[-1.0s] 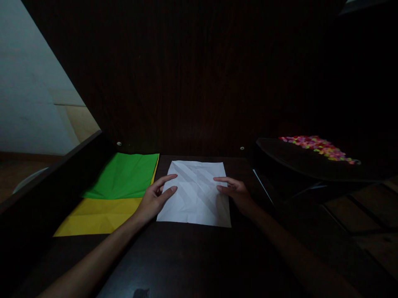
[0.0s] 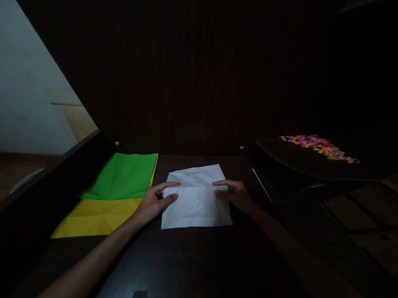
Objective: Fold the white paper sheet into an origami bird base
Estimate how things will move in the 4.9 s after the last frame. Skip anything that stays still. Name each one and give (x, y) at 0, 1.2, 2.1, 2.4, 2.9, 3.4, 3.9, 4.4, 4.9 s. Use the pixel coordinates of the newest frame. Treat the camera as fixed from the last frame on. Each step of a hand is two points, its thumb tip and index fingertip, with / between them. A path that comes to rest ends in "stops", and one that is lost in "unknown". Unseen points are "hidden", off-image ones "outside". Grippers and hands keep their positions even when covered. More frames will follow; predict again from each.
white paper sheet: (196, 196) (196, 191) (188, 197) (184, 202) (187, 203) (197, 225) (200, 235) (200, 241) (200, 243)
left hand: (178, 195)/(179, 186) (179, 195)/(179, 183) (179, 190)/(178, 179) (167, 178)/(179, 182) (180, 201)/(170, 168) (186, 213)/(180, 178) (193, 218)/(193, 217) (195, 228)/(197, 227) (197, 230)/(200, 221)
right hand: (214, 193)/(212, 186) (217, 189)/(223, 164) (220, 193)/(202, 191) (206, 212)/(196, 201) (206, 207)/(199, 192) (204, 208)/(201, 203) (203, 207)/(208, 211) (203, 200)/(209, 208) (209, 189)/(210, 195)

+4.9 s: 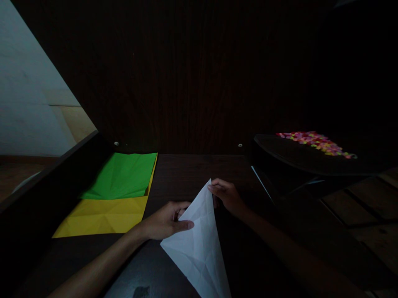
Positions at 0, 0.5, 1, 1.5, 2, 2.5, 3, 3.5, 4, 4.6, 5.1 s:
white paper sheet: (200, 240) (201, 243) (204, 226) (204, 238) (201, 230) (201, 231) (201, 231) (198, 224) (201, 228) (201, 226) (198, 220)
left hand: (197, 227)/(200, 218) (198, 230)/(196, 230) (195, 212)/(197, 212) (192, 202)/(194, 208) (186, 197)/(188, 207) (183, 195)/(183, 208) (181, 195)/(184, 201) (178, 191)/(178, 183) (190, 219)/(202, 203) (193, 253)/(202, 206) (192, 238)/(199, 202)
right hand: (208, 187)/(209, 193) (212, 183)/(213, 188) (206, 193)/(211, 199) (204, 202)/(212, 209) (204, 204)/(207, 207) (204, 206)/(206, 209) (204, 207)/(205, 209) (204, 202)/(200, 194) (202, 203)/(200, 205) (206, 204)/(203, 198) (207, 205)/(204, 198)

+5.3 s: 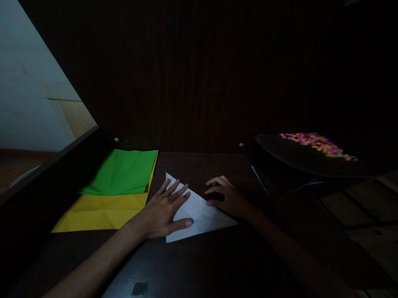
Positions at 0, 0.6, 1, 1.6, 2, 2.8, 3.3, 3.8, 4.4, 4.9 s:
white paper sheet: (192, 213) (186, 203) (185, 199) (185, 198) (185, 197) (194, 213) (195, 214) (195, 214) (196, 215) (198, 212)
left hand: (190, 225)/(192, 194) (185, 205)/(179, 182) (182, 198)/(177, 181) (184, 202)/(177, 180) (185, 205)/(178, 179) (190, 225)/(193, 190) (190, 226)/(193, 189) (190, 227)/(193, 189) (191, 227)/(195, 189) (191, 217)/(197, 192)
right hand: (207, 203)/(205, 196) (207, 203)/(204, 197) (206, 205)/(204, 198) (208, 223)/(201, 206) (209, 226)/(199, 205) (203, 210)/(198, 200) (203, 206)/(198, 196) (202, 204)/(198, 191) (201, 209)/(195, 199) (204, 203)/(198, 199)

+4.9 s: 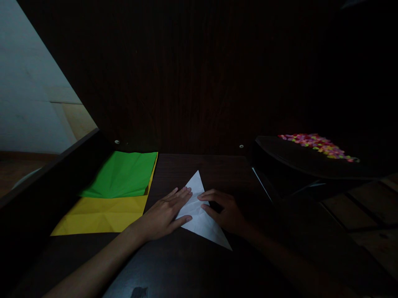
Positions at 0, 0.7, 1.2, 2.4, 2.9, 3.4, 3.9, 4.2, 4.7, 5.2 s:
white paper sheet: (198, 215) (199, 214) (202, 214) (200, 206) (194, 192) (193, 191) (193, 193) (194, 194) (190, 191) (189, 204)
left hand: (191, 220)/(197, 194) (190, 217)/(199, 198) (189, 216)/(195, 207) (184, 202)/(184, 205) (182, 195)/(181, 198) (184, 200)/(181, 181) (188, 213)/(189, 191) (187, 214)/(187, 189) (186, 208)/(185, 184) (184, 205)/(186, 185)
right hand: (204, 205)/(198, 202) (203, 216)/(198, 194) (203, 210)/(198, 199) (208, 201)/(203, 192) (211, 193)/(210, 184) (214, 186)/(215, 181) (217, 183)/(216, 181) (220, 181)/(218, 182) (220, 179)/(221, 177) (219, 183)/(218, 181)

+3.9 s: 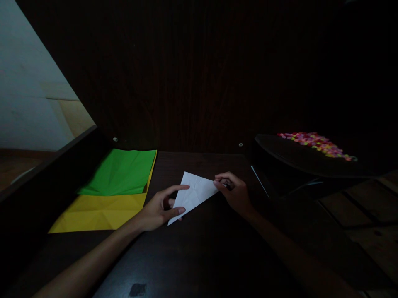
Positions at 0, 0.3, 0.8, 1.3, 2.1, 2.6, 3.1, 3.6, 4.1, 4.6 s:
white paper sheet: (192, 191) (192, 192) (189, 189) (187, 202) (195, 198) (196, 201) (197, 202) (199, 207) (201, 210) (206, 213)
left hand: (187, 211)/(188, 189) (186, 211)/(186, 187) (185, 205)/(184, 182) (183, 203)/(184, 183) (184, 201)/(188, 186) (185, 206)/(192, 193) (187, 210)/(193, 194) (188, 212)/(194, 199) (187, 214)/(195, 204) (188, 215)/(198, 206)
right hand: (216, 181)/(215, 179) (218, 179)/(217, 180) (219, 178)/(220, 175) (217, 181)/(217, 179) (212, 185)/(206, 181) (205, 193)/(199, 184) (206, 191)/(199, 183) (205, 192)/(200, 182) stops

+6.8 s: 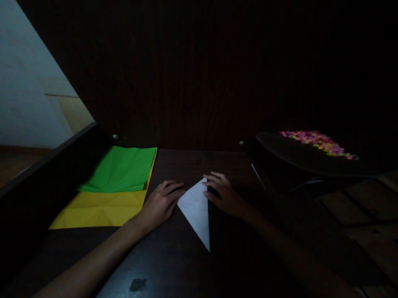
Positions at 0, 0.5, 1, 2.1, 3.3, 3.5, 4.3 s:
white paper sheet: (197, 209) (192, 213) (189, 211) (188, 210) (182, 206) (179, 202) (188, 202)
left hand: (179, 197)/(189, 192) (185, 204)/(187, 193) (186, 204)/(184, 191) (186, 204)/(180, 191) (177, 185)/(179, 183) (175, 184)/(177, 182) (176, 193)/(183, 179)
right hand: (205, 193)/(201, 186) (210, 191)/(204, 187) (205, 193)/(203, 187) (207, 194)/(208, 190) (213, 182)/(210, 184) (215, 181)/(210, 182) (216, 178)/(212, 178)

